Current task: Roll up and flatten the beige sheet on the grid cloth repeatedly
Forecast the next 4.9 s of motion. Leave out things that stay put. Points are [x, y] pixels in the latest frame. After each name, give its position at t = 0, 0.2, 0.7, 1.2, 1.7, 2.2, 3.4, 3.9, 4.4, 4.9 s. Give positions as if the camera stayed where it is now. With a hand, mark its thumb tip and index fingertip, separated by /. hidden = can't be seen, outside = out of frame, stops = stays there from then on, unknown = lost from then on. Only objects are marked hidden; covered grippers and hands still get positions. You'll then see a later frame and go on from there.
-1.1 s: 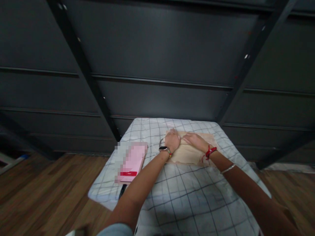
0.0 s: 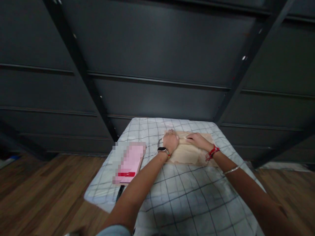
left hand: [176, 136]/[175, 135] [176, 136]/[175, 135] [177, 138]/[175, 136] [177, 141]/[176, 137] [176, 148]/[178, 141] [178, 144]/[178, 141] [181, 136]/[180, 131] [179, 134]/[177, 128] [180, 135]/[180, 130] [180, 135]/[178, 131]
right hand: [186, 140]/[187, 143] [187, 138]/[188, 143] [186, 138]/[188, 142] [188, 135]/[188, 138] [187, 138]/[186, 140] [188, 136]/[186, 136] [190, 138]/[186, 133] stops

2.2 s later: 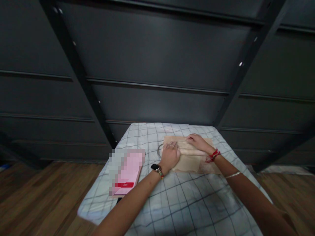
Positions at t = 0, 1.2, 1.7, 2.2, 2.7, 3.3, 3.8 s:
pale wooden rolling pin: [187, 151] [184, 145] [184, 145] [185, 148] [184, 144] [184, 140] [185, 141]
left hand: [179, 150]/[179, 147] [181, 142]/[180, 136] [179, 139]/[177, 133] [181, 140]/[180, 135] stops

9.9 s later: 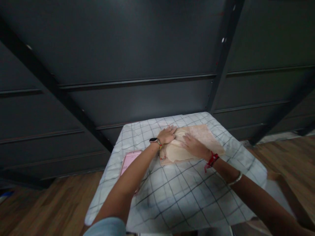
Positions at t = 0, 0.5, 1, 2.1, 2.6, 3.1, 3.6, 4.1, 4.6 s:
pale wooden rolling pin: [178, 143] [177, 146] [175, 149] [180, 133] [179, 132] [183, 135] [182, 134] [183, 136] [181, 134]
right hand: [180, 148]/[180, 145] [182, 150]/[180, 143] [186, 156]/[177, 150] [183, 132]/[179, 131] [182, 134]/[181, 129] unknown

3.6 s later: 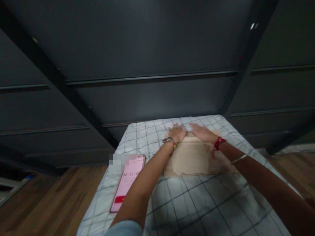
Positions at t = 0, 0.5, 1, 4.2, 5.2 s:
pale wooden rolling pin: [190, 139] [191, 142] [190, 139] [191, 138] [188, 133]
right hand: [193, 133]/[188, 129] [194, 140]/[189, 134] [193, 136]/[188, 132] [195, 142]/[190, 135] [193, 129]/[191, 123]

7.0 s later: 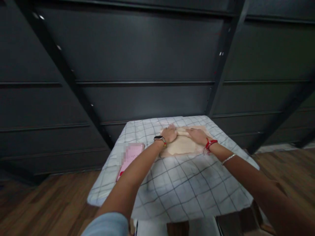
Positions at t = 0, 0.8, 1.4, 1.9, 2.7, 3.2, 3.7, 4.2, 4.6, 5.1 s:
pale wooden rolling pin: [182, 133] [176, 136] [172, 133] [179, 136] [173, 130] [177, 133] [172, 130] [175, 131] [179, 135] [179, 131]
left hand: [176, 131]/[175, 128] [169, 132]/[168, 131] [163, 126]/[162, 127] [172, 134]/[166, 132] [166, 126]/[164, 128] [173, 134]/[170, 134] [166, 126]/[165, 129] [170, 129]/[167, 131] [174, 132]/[173, 133] [176, 123]/[175, 127]
right hand: [186, 136]/[185, 132] [179, 132]/[178, 129] [172, 123]/[170, 119] [181, 131]/[179, 127] unknown

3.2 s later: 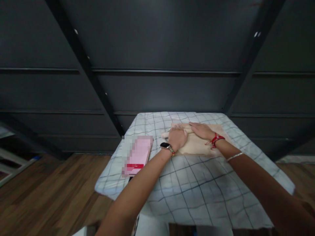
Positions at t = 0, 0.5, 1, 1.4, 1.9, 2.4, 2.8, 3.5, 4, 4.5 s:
pale wooden rolling pin: [188, 130] [183, 126] [187, 127] [191, 132] [191, 127] [190, 126] [195, 131] [195, 129] stops
left hand: [184, 130]/[181, 130] [177, 121]/[175, 124] [181, 124]/[178, 126] [186, 128]/[184, 129] [189, 119]/[187, 123] [186, 115]/[185, 120] [191, 128]/[188, 130] [200, 121]/[202, 115] [205, 115]/[204, 111] [203, 116]/[202, 113]
right hand: [191, 127]/[188, 124] [184, 118]/[182, 114] [186, 121]/[187, 121] [194, 134]/[195, 131] [192, 123]/[191, 123] [192, 119]/[193, 119] [197, 134]/[199, 132] [198, 135]/[200, 129] [205, 133]/[200, 133] unknown

